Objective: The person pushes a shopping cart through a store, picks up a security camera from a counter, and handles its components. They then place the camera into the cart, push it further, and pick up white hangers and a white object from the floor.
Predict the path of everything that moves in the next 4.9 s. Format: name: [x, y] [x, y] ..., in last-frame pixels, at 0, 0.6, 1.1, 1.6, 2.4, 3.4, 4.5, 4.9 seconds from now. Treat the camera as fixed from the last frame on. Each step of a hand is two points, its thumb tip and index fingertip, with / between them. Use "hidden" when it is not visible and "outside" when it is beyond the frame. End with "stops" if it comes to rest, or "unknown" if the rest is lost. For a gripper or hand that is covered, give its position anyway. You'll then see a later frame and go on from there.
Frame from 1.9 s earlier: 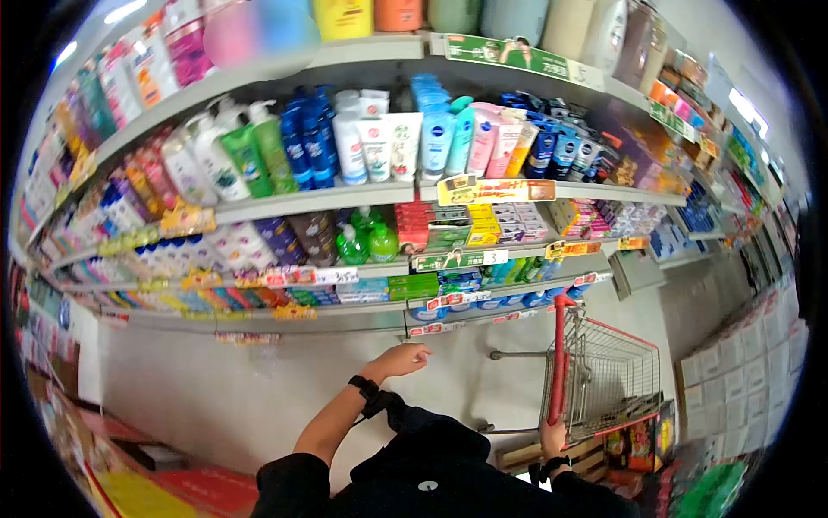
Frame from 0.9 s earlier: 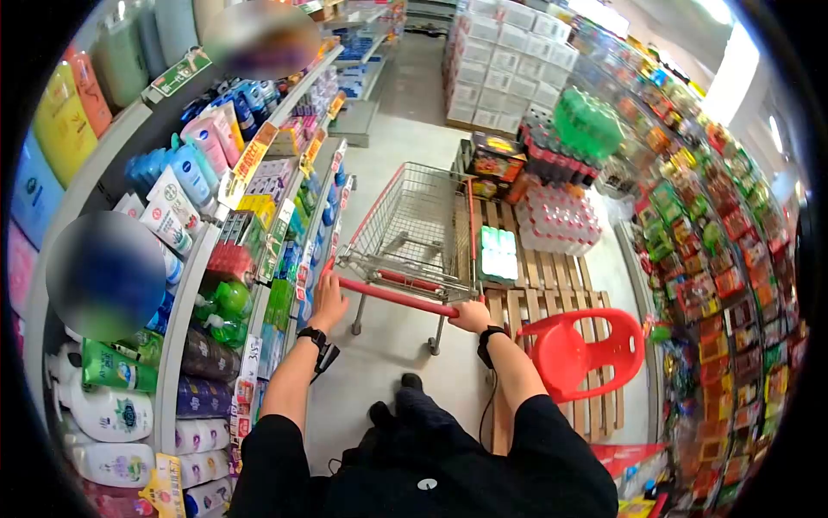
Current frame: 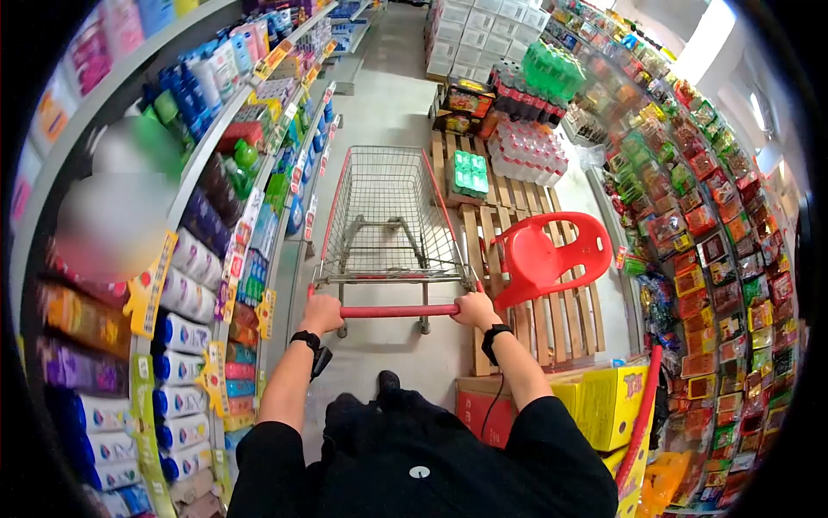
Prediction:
metal shopping cart with red handle: [391, 233] [378, 364] [394, 465] outside outside outside hidden hidden
left hand: [337, 318]/[332, 314] [322, 439]/[314, 433] [332, 511]/[325, 507] outside outside unknown
right hand: [453, 313]/[463, 311] [442, 445]/[452, 441] [447, 512]/[453, 508] outside outside outside unknown

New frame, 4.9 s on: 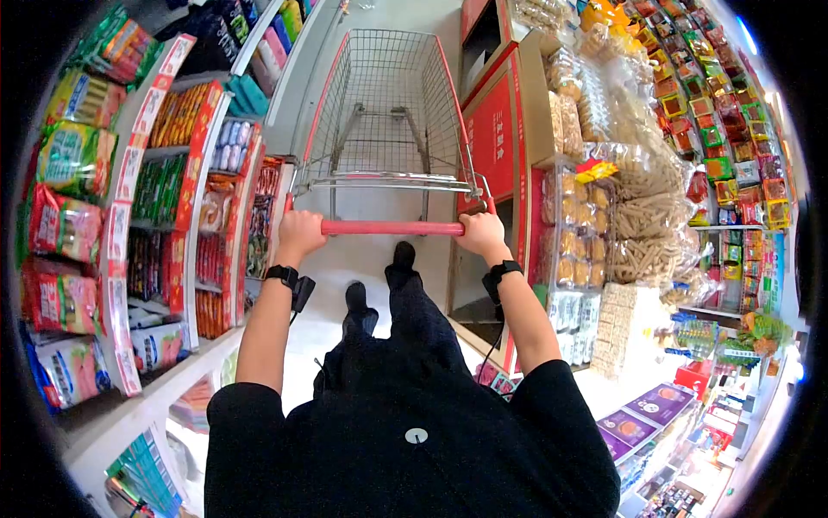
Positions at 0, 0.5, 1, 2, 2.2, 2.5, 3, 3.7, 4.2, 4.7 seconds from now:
metal shopping cart with red handle: [388, 132] [390, 219] [378, 310] [380, 450] [391, 462] [402, 479] [397, 502] outside outside outside
left hand: [324, 229]/[315, 227] [319, 318]/[311, 315] [334, 399]/[327, 397] [376, 492]/[372, 492] [393, 502]/[390, 502] [420, 511]/[417, 512] outside outside outside outside
right hand: [459, 234]/[467, 229] [452, 308]/[459, 302] [453, 369]/[459, 361] [462, 456]/[469, 448] [473, 461]/[476, 454] [483, 465]/[486, 460] [488, 474]/[487, 471] [445, 498]/[443, 496] [415, 511]/[411, 508] outside

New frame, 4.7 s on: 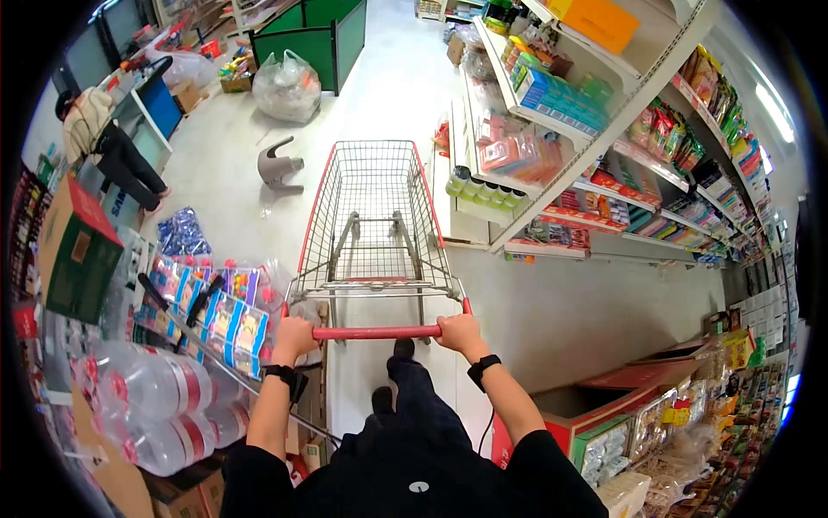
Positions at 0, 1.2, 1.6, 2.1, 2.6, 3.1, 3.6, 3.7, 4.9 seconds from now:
metal shopping cart with red handle: [375, 242] [368, 100] [370, 73] [375, 51] [374, 35] [377, 21] [387, 13] [389, 11] outside
left hand: [315, 337]/[308, 334] [314, 154]/[310, 154] [320, 113]/[317, 114] [327, 81]/[324, 82] [335, 58]/[332, 59] [342, 40]/[340, 41] [354, 29]/[351, 30] [357, 25]/[354, 26] [372, 7]/[369, 8]
right hand: [437, 333]/[445, 330] [407, 158]/[415, 158] [401, 120]/[407, 120] [396, 84]/[401, 84] [393, 61]/[399, 62] [393, 42]/[398, 43] [401, 31]/[405, 32] [402, 29]/[405, 29] [408, 10]/[411, 11]

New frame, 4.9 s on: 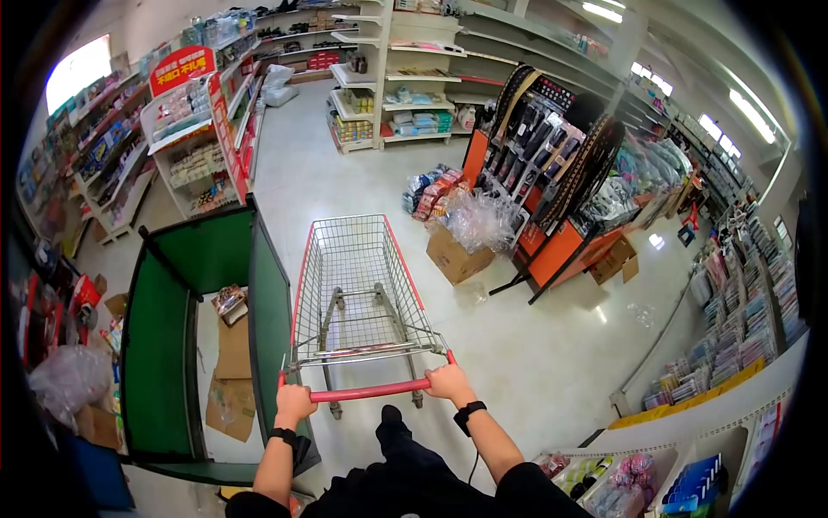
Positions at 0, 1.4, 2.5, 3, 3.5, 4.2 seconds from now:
metal shopping cart with red handle: [358, 308] [329, 171] [331, 121] [338, 113] [357, 102] [367, 91]
left hand: [313, 399]/[306, 398] [286, 224]/[284, 222] [292, 152]/[289, 154] [297, 136]/[295, 137] [315, 118]/[313, 120] [331, 102]/[329, 103]
right hand: [427, 385]/[435, 380] [367, 222]/[374, 221] [346, 152]/[353, 154] [343, 144]/[349, 145] [355, 125]/[359, 127] [361, 110]/[364, 112]

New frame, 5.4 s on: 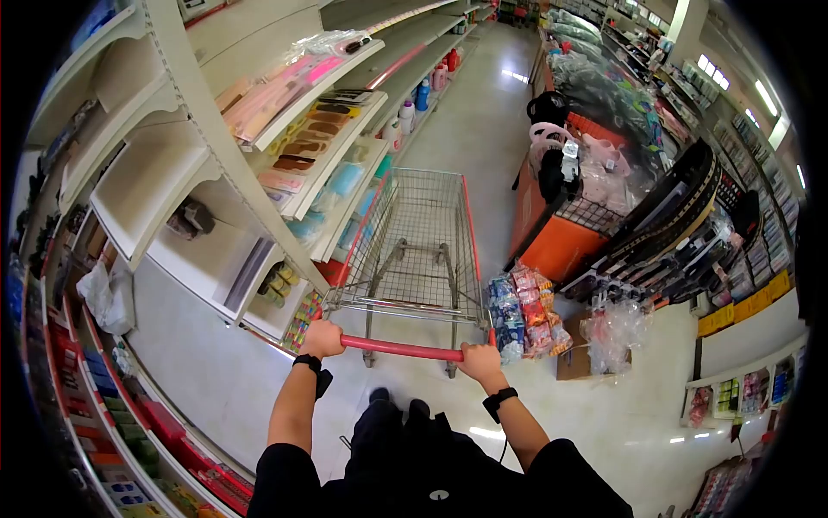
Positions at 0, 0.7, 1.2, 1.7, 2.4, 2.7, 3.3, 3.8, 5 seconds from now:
metal shopping cart with red handle: [415, 264] [429, 187] [458, 144] [468, 112] [481, 76] [487, 66] [490, 51] [496, 45] [505, 31]
left hand: [339, 342]/[334, 341] [362, 240]/[359, 238] [393, 183]/[388, 183] [415, 137]/[410, 138] [442, 91]/[438, 92] [450, 79]/[446, 80] [461, 61]/[458, 62] [470, 51]/[467, 52] [486, 36]/[485, 36]
right hand: [459, 358]/[467, 355] [459, 275]/[470, 276] [477, 212]/[485, 213] [486, 161]/[493, 163] [497, 111]/[501, 112] [500, 95]/[504, 96] [504, 72]/[507, 74] [508, 62]/[511, 63] [517, 44]/[519, 44]

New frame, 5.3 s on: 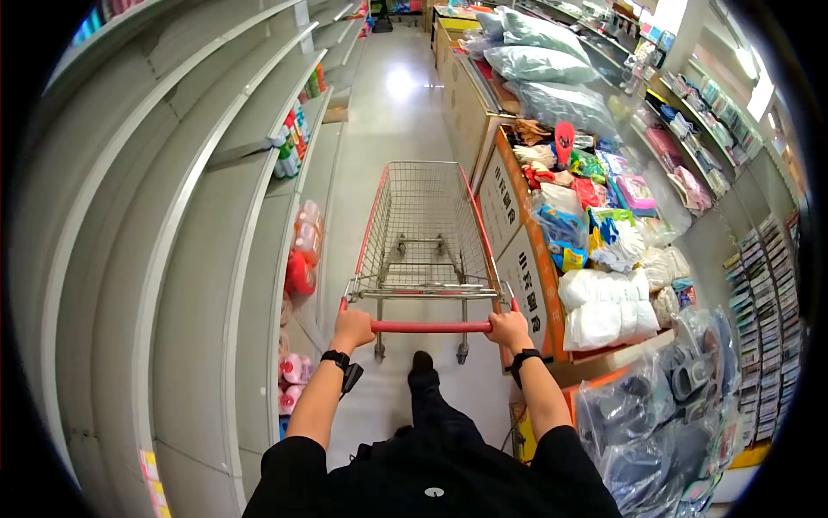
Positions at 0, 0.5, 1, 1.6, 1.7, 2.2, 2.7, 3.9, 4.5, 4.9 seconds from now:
metal shopping cart with red handle: [426, 247] [424, 164] [412, 118] [409, 89] [408, 85] [403, 64] [409, 48] [411, 25] [409, 19] [407, 16]
left hand: [369, 329]/[364, 327] [381, 230]/[374, 230] [381, 160]/[379, 160] [389, 112]/[387, 113] [388, 108]/[386, 108] [382, 87]/[379, 87] [389, 65]/[387, 65] [395, 37]/[394, 37] [395, 28]/[394, 29] [393, 24]/[392, 25]
right hand: [487, 328]/[495, 325] [480, 224]/[486, 222] [464, 159]/[469, 156] [453, 108]/[457, 106] [451, 103]/[455, 101] [437, 82]/[441, 81] [437, 65]/[441, 64] [430, 37]/[433, 36] [426, 27]/[428, 27] [422, 23]/[424, 23]

